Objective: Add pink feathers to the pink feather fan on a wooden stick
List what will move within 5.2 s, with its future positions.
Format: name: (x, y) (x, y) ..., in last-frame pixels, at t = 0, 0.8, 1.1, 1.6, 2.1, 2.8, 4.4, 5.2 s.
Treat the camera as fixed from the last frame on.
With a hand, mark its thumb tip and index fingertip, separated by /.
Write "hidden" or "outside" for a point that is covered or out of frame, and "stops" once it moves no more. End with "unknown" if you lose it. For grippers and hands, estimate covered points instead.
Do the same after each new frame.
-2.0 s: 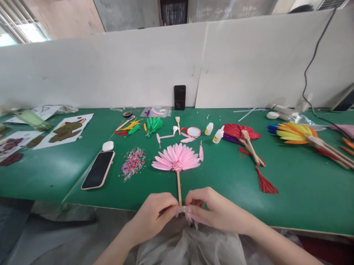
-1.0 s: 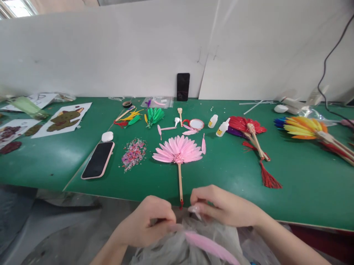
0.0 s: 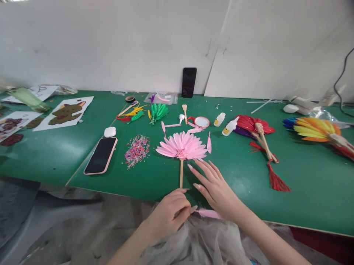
long pink feather with downy base: (209, 213) (210, 220) (214, 224) (218, 229) (220, 230) (221, 234) (209, 251) (168, 207)
left hand: (191, 209)/(188, 219) (185, 214)/(183, 225) (187, 216)/(184, 228) (186, 218)/(186, 229) (186, 218)/(184, 232) (188, 220)/(188, 234) (172, 233)/(167, 247) unknown
right hand: (198, 183)/(190, 169) (189, 191)/(185, 174) (192, 195)/(189, 175) (197, 204)/(194, 183) (219, 212)/(218, 190) (205, 216)/(200, 192) (138, 155)/(139, 155) (118, 157)/(116, 153)

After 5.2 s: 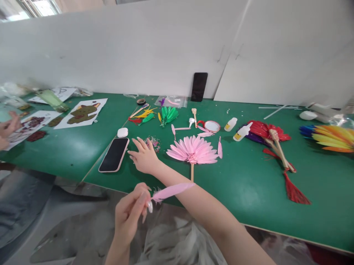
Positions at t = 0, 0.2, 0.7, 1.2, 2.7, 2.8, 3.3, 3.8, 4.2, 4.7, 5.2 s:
long pink feather with downy base: (183, 208) (176, 200) (184, 206) (183, 187) (210, 136) (209, 135) (209, 135) (208, 136) (207, 136) (206, 135) (203, 135)
small trimmed pink feather: (220, 149) (220, 149) (220, 149) (220, 149) (220, 149) (220, 149) (220, 149) (220, 149) (220, 149) (221, 148) (228, 143)
right hand: (132, 157)/(129, 153) (131, 155)/(128, 150) (135, 150)/(135, 150) (160, 148)/(157, 152) (228, 143)/(227, 135) (224, 144)/(225, 135) (225, 147)/(224, 136) (224, 147)/(223, 137) (226, 152)/(222, 139) (220, 155)/(218, 140) (238, 133)/(229, 137)

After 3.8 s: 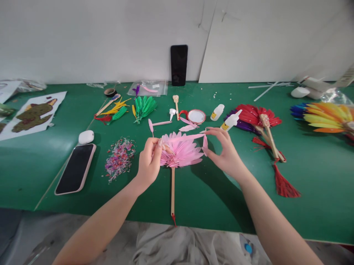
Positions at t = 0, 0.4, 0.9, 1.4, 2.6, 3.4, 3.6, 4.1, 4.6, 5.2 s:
long pink feather with downy base: (186, 138) (185, 137) (184, 136) (181, 136) (195, 151) (206, 144) (206, 144) (181, 157) (196, 155) (207, 163)
left hand: (161, 144)/(165, 147) (163, 144)/(165, 148) (163, 143)/(164, 148) (162, 143)/(163, 147) (153, 141)/(156, 149) (145, 136)/(146, 132) (144, 135)/(143, 130) (172, 155)/(173, 170) (177, 163)/(178, 174) (184, 173)/(181, 184)
right hand: (207, 147)/(205, 135) (209, 153)/(204, 138) (204, 155)/(201, 137) (222, 131)/(212, 136) (198, 152)/(199, 155) (210, 140)/(214, 144) (210, 140)/(215, 145) (187, 159)/(187, 163) (190, 167)/(191, 163) (198, 169)/(197, 166)

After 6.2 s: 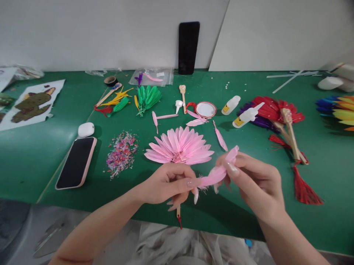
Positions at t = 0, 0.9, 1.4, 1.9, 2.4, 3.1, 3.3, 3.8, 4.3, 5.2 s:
long pink feather with downy base: (220, 171) (224, 167) (225, 167) (227, 165) (225, 167) (225, 166) (218, 160) hidden hidden hidden
left hand: (195, 182)/(192, 193) (198, 181)/(194, 191) (198, 182)/(195, 195) (198, 179)/(196, 194) (195, 180)/(193, 194) (199, 182)/(195, 193) (197, 177)/(192, 188) (246, 195)/(228, 159) unknown
right hand: (226, 168)/(219, 178) (218, 171)/(214, 173) (227, 167)/(220, 179) (231, 163)/(220, 169) (292, 140)/(272, 144) (224, 164)/(224, 168) (273, 139)/(263, 147) unknown

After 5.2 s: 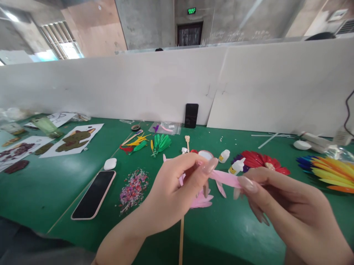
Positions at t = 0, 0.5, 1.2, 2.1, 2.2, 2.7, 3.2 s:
long pink feather with downy base: (226, 179) (228, 182) (230, 187) (232, 184) stops
left hand: (214, 169)/(212, 188) (230, 190)/(224, 189) (233, 185)/(224, 195) (218, 178)/(222, 187) (216, 178)/(222, 187) (220, 172)/(224, 189) (223, 177)/(223, 185)
right hand: (242, 183)/(245, 205) (247, 186)/(253, 210) (245, 183)/(250, 213) (245, 189)/(249, 204) (244, 188)/(248, 202) (250, 185)/(253, 204) (248, 185)/(252, 206)

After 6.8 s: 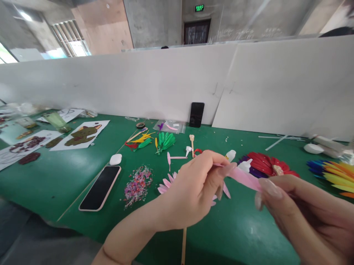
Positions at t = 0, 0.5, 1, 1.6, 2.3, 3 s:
long pink feather with downy base: (241, 177) (240, 184) (239, 178) (229, 173) (228, 175) (227, 177)
left hand: (228, 169)/(230, 179) (233, 172)/(233, 179) (225, 187)/(225, 194) (221, 181)/(215, 187) (215, 182)/(214, 188) (213, 182)/(212, 188)

